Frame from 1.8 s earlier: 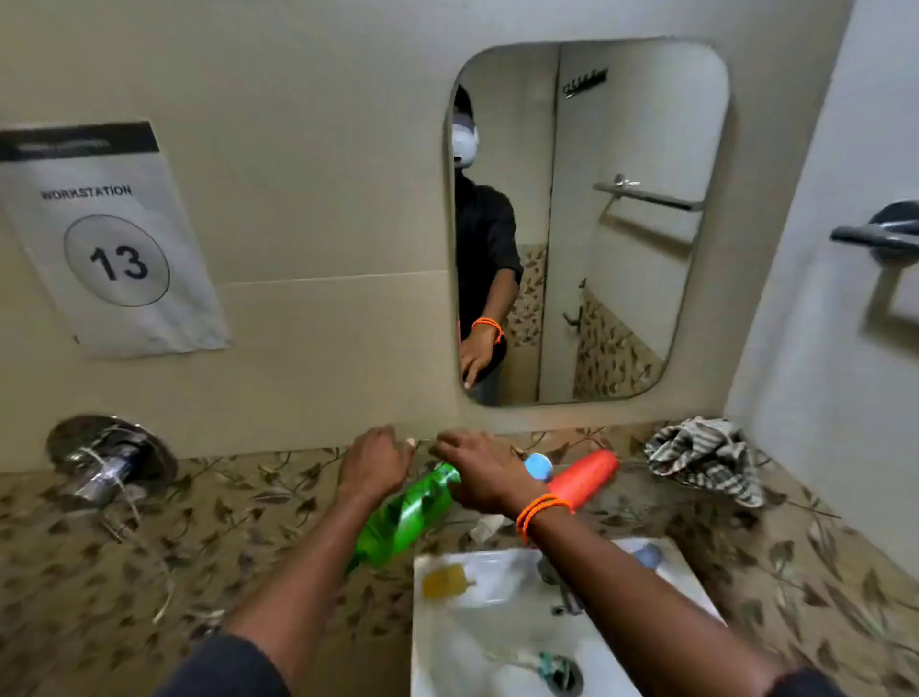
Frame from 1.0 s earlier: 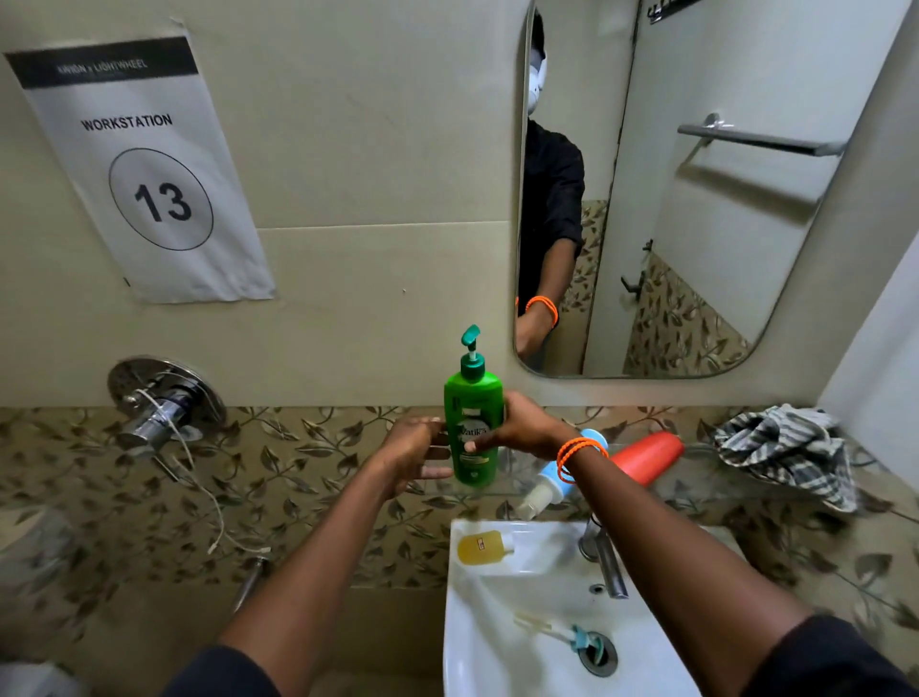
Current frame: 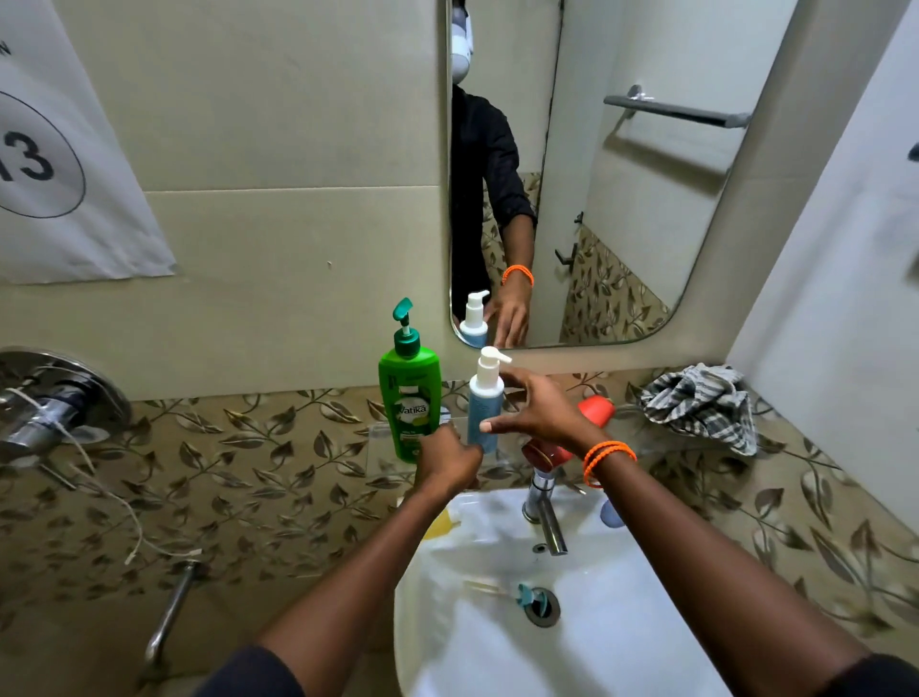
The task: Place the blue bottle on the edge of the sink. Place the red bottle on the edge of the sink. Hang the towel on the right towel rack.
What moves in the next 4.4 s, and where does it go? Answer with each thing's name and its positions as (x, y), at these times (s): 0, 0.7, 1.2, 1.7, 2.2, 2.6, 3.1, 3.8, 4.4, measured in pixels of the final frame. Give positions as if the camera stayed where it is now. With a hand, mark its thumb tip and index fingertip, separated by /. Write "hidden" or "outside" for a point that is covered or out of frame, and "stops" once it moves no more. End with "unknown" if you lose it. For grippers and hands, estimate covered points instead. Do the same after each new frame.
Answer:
red shampoo bottle: (577, 427) (572, 396) (579, 397) stops
checkered towel: (701, 404) (701, 404) (701, 404) (683, 397) (735, 386) (832, 394) outside outside outside
left hand: (477, 446)/(466, 442) (573, 420)/(566, 403) (579, 431)/(567, 407) (588, 471)/(564, 447) (757, 340)/(743, 296) (731, 395)/(737, 388) outside outside outside
right hand: (483, 431)/(493, 375) (577, 392)/(573, 363) (589, 418)/(583, 377) (698, 378)/(693, 357) (783, 310)/(770, 303) outside unknown

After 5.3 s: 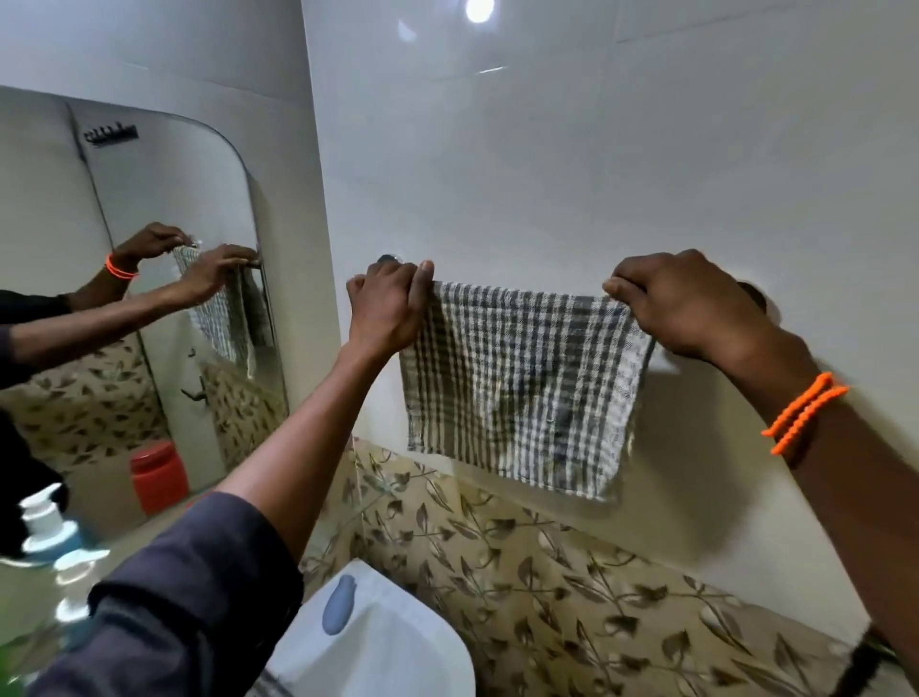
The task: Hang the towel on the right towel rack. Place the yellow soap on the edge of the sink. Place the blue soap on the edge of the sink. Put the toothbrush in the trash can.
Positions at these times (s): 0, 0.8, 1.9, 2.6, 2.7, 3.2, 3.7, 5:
left hand: (422, 263)/(418, 295) (270, 594)/(281, 614) outside (337, 647)/(334, 619) (331, 641)/(329, 613) (330, 619)/(312, 605) outside outside
right hand: (608, 281)/(615, 296) (313, 578)/(316, 578) outside (343, 619)/(322, 604) (340, 613)/(321, 609) (340, 597)/(327, 586) outside outside

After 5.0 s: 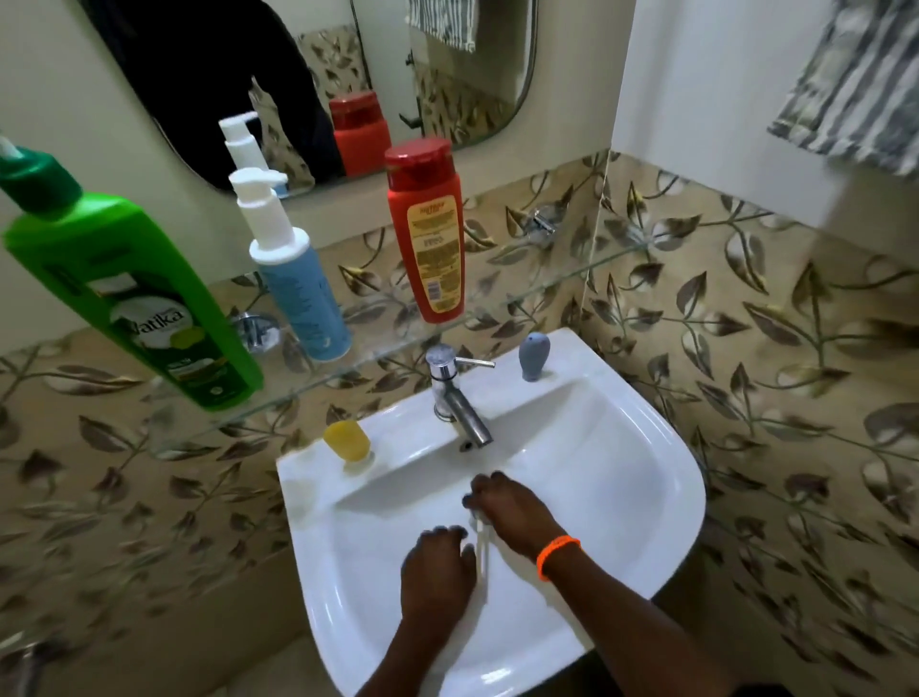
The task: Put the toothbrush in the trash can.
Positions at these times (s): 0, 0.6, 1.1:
toothbrush with blue head: (477, 529) (663, 570) outside
left hand: (465, 542)/(467, 532) (635, 564)/(647, 557) outside
right hand: (487, 511)/(481, 508) (682, 594)/(688, 560) outside

